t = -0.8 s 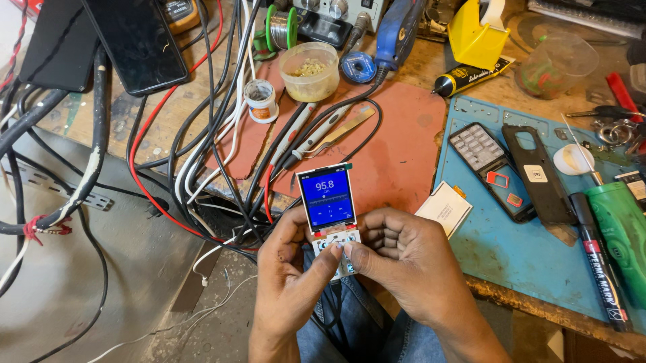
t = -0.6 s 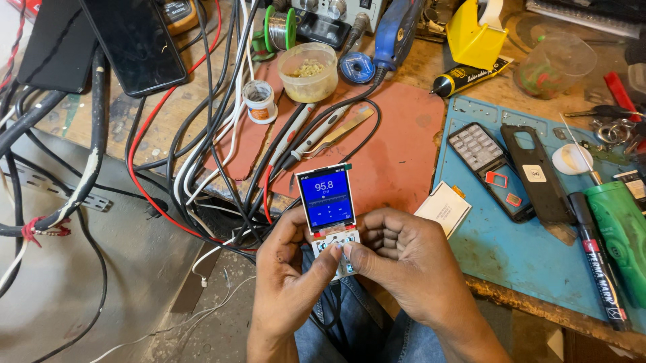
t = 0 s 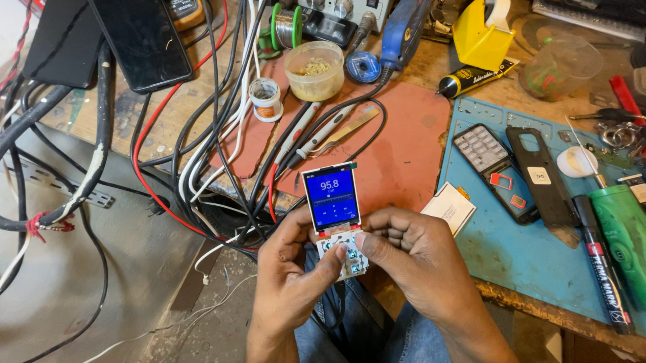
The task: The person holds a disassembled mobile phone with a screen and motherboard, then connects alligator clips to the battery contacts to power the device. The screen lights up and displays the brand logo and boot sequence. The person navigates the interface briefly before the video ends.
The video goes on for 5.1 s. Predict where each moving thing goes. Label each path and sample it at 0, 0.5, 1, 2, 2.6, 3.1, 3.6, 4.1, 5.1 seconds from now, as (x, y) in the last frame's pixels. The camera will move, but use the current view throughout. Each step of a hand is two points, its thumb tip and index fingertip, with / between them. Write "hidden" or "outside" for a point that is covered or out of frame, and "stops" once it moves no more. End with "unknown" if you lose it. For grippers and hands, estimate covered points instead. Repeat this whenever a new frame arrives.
right hand: (362, 239)/(354, 233) (355, 249)/(353, 234) stops

